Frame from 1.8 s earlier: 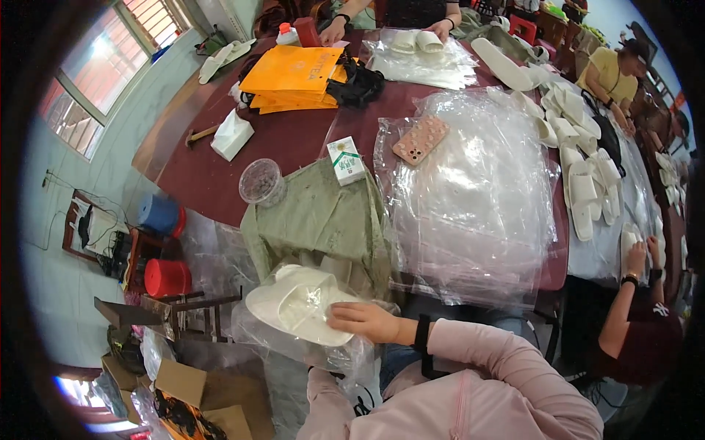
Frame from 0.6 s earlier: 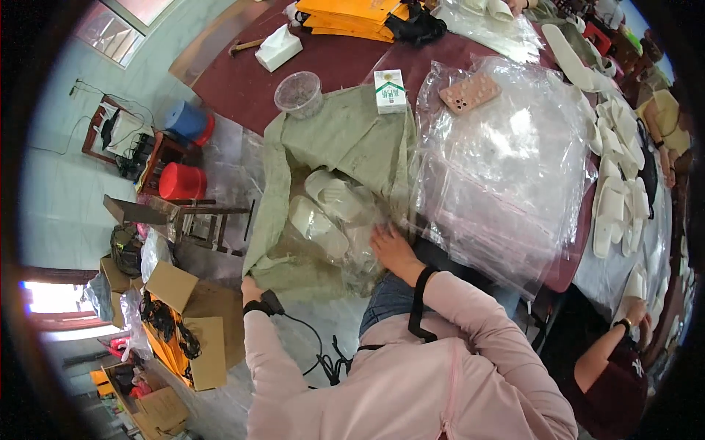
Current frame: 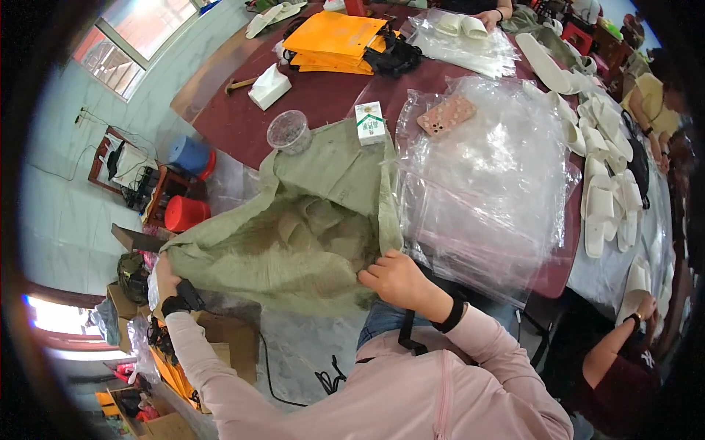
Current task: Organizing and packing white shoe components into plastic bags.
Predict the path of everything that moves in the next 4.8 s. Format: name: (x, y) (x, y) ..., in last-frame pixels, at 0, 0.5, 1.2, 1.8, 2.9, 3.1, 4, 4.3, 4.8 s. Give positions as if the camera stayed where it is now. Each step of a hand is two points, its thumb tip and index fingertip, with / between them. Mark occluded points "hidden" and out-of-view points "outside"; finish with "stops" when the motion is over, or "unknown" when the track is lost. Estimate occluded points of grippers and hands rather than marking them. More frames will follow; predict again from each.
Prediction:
green woven sack: (303, 231) (312, 232) (338, 214) (362, 204) stops
pair of white slippers: (599, 209) (599, 209) (599, 209) (599, 209) (599, 209) (599, 209) (599, 226) (591, 244) (588, 244)
left hand: (166, 250)/(177, 249) (198, 280)/(196, 287) (470, 193)/(495, 184) (475, 223)/(505, 217) (501, 244)/(512, 212) (498, 251)/(511, 221) unknown
right hand: (375, 288)/(370, 284) (397, 307)/(399, 307) (407, 298)/(401, 285) (533, 167)/(530, 158) (514, 205)/(530, 176) (532, 217)/(547, 185) (587, 230)/(602, 228) (581, 257)/(600, 238) (584, 238)/(588, 233)

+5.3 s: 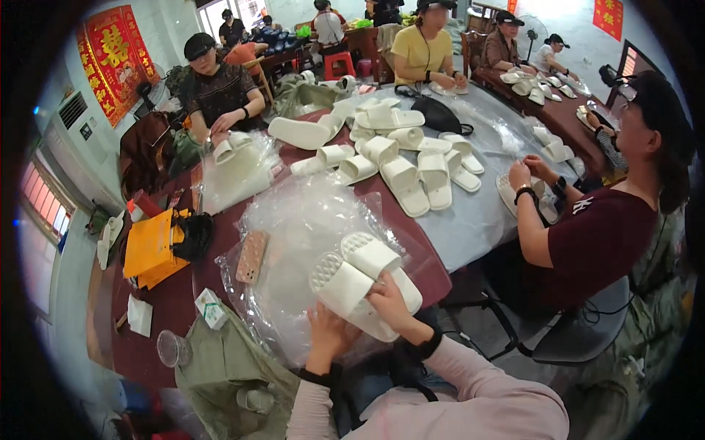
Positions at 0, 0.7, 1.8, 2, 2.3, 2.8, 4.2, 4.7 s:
pair of white slippers: (365, 284) (398, 279) (384, 366) (389, 361) (393, 351) (393, 330) (379, 270) (369, 265)
clear plastic bag: hidden hidden (322, 257) (322, 257) (328, 261) (331, 268) (347, 280) (349, 276)
left hand: (362, 329)/(349, 303) (359, 326)/(349, 304) (367, 312)/(378, 285) (363, 303)/(374, 284) (355, 292)/(365, 280) (346, 283)/(356, 268) (399, 347)/(410, 326) (352, 343)/(354, 320)
right hand: (373, 289)/(368, 275) (403, 288)/(399, 281) (397, 365)/(387, 358) (400, 360)/(390, 351) (402, 351)/(389, 340) (404, 337)/(390, 320) (384, 294)/(388, 280) (373, 280)/(380, 276)

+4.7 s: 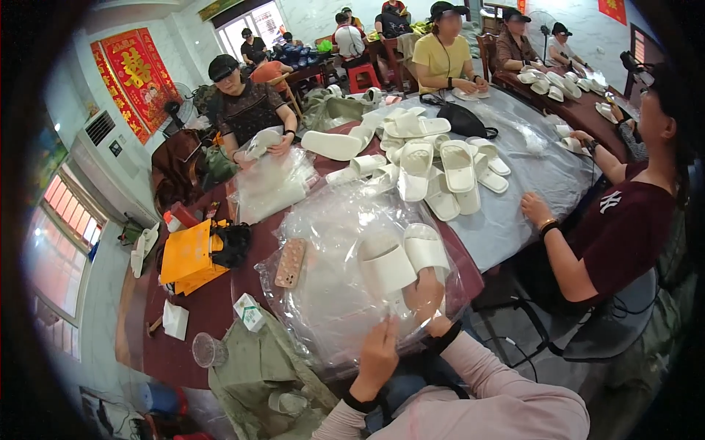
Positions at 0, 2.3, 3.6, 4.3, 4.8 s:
pair of white slippers: (404, 264) (225, 402) (274, 391) stops
clear plastic bag: (386, 275) (210, 404) (274, 391) stops
left hand: (388, 339)/(390, 317) (149, 402)/(153, 398) (320, 417)/(317, 415) (379, 313)/(362, 290) (320, 264)/(305, 253)
right hand: (408, 279)/(415, 275) (378, 328)/(363, 302) (380, 280)/(386, 245) (378, 268)/(369, 243) (355, 268)/(354, 244)

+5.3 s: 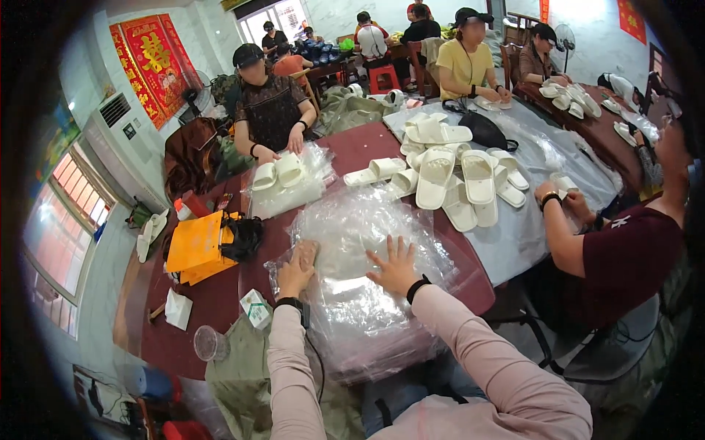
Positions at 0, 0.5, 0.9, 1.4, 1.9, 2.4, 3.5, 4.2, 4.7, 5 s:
phone in pink case: (304, 257) (300, 231) (317, 242) (308, 248) stops
pair of white slippers: (456, 176) (456, 176) (456, 176) (456, 176) (461, 177) (454, 171) (402, 271) (429, 372) (412, 375) (410, 377)
left hand: (313, 270)/(297, 252) (310, 249)/(301, 230) (320, 259)/(318, 240) (405, 315)/(395, 295) (421, 321)/(419, 299) (419, 318)/(417, 296) (422, 322)/(414, 300) (383, 339)/(381, 316) (358, 324)/(366, 303) (369, 320)/(369, 312)

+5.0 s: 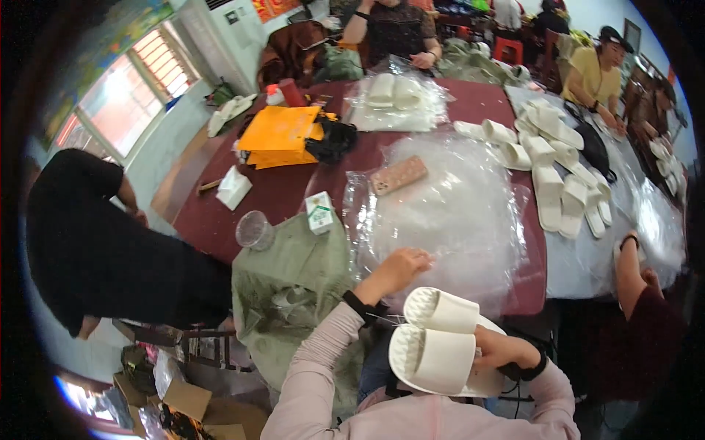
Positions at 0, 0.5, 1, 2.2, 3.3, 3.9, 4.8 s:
pair of white slippers: (443, 343) (465, 323) (490, 318) (496, 323) (485, 290) (501, 349) (479, 258)
left hand: (426, 269)/(430, 261) (448, 269)/(450, 267) (455, 274)/(457, 272) (484, 299)/(497, 270) (452, 276)/(470, 250) (455, 248)/(472, 238) (409, 319)/(421, 309)
right hand: (463, 368)/(443, 347) (477, 344)/(464, 324) (502, 342)/(493, 319) (489, 332)/(490, 311) (470, 317)/(471, 294) (518, 185)/(505, 171) (473, 263)/(473, 260)

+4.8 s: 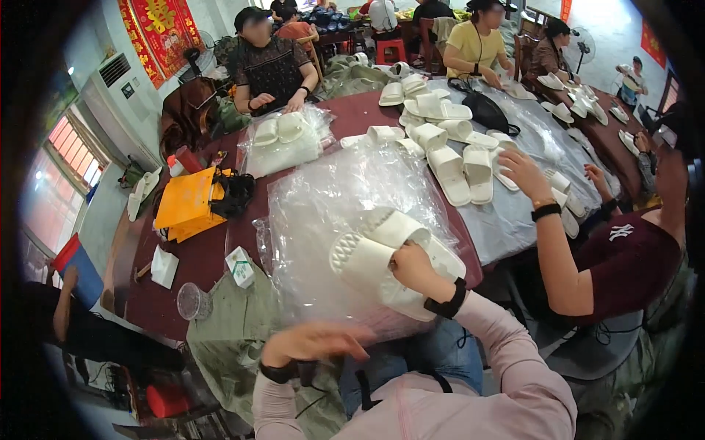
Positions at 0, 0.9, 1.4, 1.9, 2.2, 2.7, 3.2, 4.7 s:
phone in pink case: (282, 216) (282, 216) (276, 222) (284, 217) (260, 207) (323, 194) (312, 191) (312, 191)
pair of white slippers: (394, 258) (386, 230) (389, 244) (387, 245) (386, 245) (383, 244) (386, 244) (423, 302)
left hand: (345, 341)/(355, 327) (343, 278)/(323, 254) (284, 229)/(280, 213) (288, 234)/(277, 212) (255, 228)/(258, 223) (323, 216)/(320, 191) (321, 227)/(321, 213) (358, 269)/(360, 247)
right hand: (391, 265)/(390, 263) (382, 247)/(383, 241) (377, 254)/(374, 241) (377, 252)/(373, 237) (375, 252)/(372, 238) (373, 253)/(369, 238) (370, 251)/(367, 235) (430, 325)/(419, 314)

